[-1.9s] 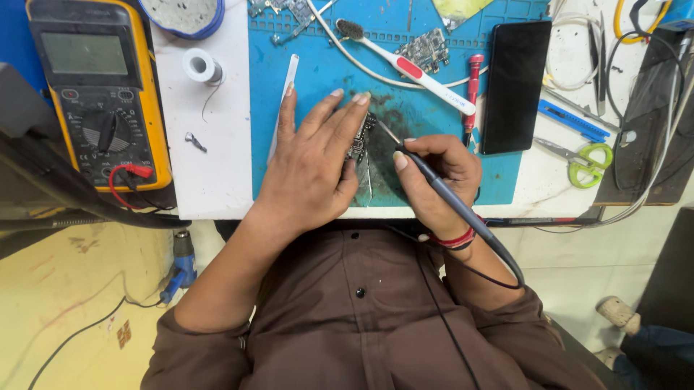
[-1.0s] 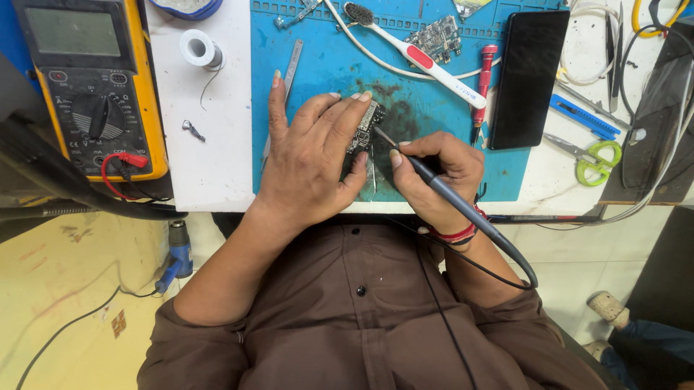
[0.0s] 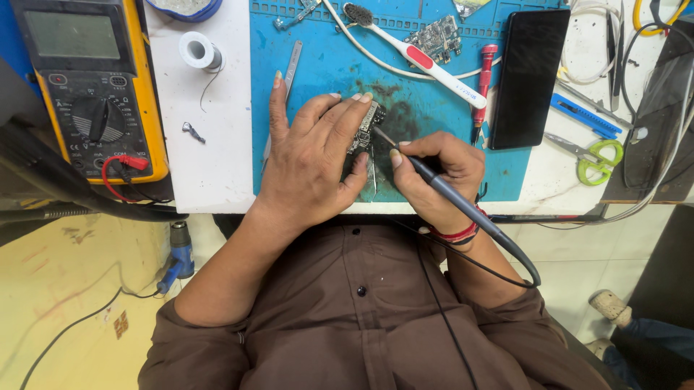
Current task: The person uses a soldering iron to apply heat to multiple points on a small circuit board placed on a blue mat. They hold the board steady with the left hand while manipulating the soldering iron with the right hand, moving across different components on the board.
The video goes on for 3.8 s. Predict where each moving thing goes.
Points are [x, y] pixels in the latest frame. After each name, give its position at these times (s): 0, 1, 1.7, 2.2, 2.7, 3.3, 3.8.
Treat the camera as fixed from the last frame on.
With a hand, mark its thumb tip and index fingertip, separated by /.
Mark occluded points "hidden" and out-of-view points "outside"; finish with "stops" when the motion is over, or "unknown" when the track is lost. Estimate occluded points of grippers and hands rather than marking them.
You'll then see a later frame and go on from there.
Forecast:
grey-blue soldering iron: [447, 191] [447, 195] [444, 199] [442, 195] [496, 178] [464, 178] [466, 163]
left hand: [367, 155]/[365, 94] [366, 161]/[363, 101] [365, 165]/[360, 107] [361, 165]/[358, 107] [354, 165]/[351, 105] [359, 148]/[347, 69] [359, 135]/[347, 46]
right hand: [398, 152]/[405, 149] [397, 158]/[403, 154] [396, 162]/[402, 159] [394, 157]/[402, 153] [480, 144]/[527, 101] [405, 137]/[415, 133] [402, 119]/[412, 114]

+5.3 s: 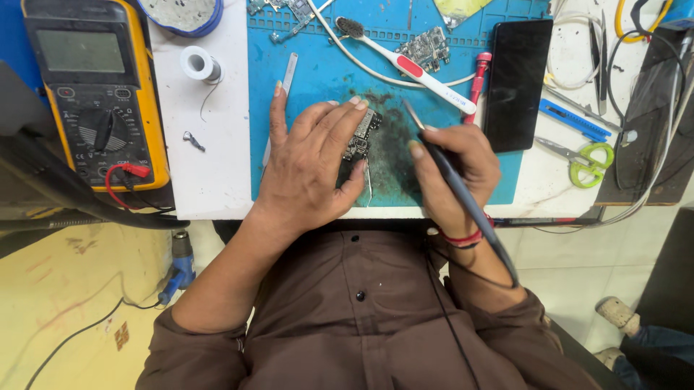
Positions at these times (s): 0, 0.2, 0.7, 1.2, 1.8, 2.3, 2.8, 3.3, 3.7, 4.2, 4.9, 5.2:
grey-blue soldering iron: [453, 181] [452, 184] [445, 191] [442, 189] [442, 186] [440, 192] [439, 198] stops
right hand: [420, 145]/[433, 136] [397, 148]/[409, 140] [390, 149]/[404, 145] [387, 149]/[400, 145] [387, 145]/[399, 141] [388, 148]/[400, 144] [389, 157]/[400, 154] stops

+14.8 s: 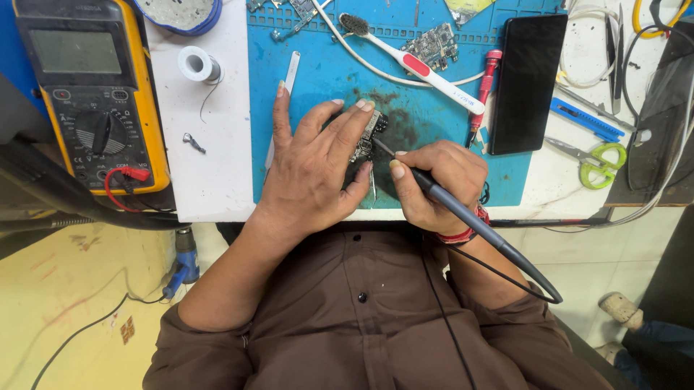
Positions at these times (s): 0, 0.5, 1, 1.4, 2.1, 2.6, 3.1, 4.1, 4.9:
left hand: [369, 167]/[366, 105] [321, 53]/[298, 2] [318, 56]/[289, 7] [351, 166]/[348, 130] [370, 163]/[364, 104] [370, 165]/[365, 108] stops

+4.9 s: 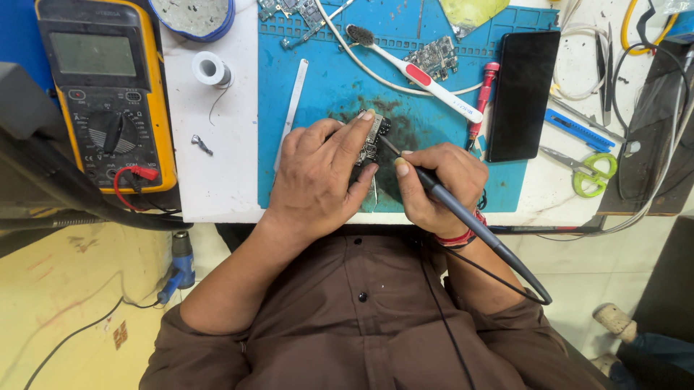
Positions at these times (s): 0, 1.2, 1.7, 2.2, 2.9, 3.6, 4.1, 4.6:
grey-blue soldering iron: [449, 200] [451, 198] [449, 197] [441, 198] stops

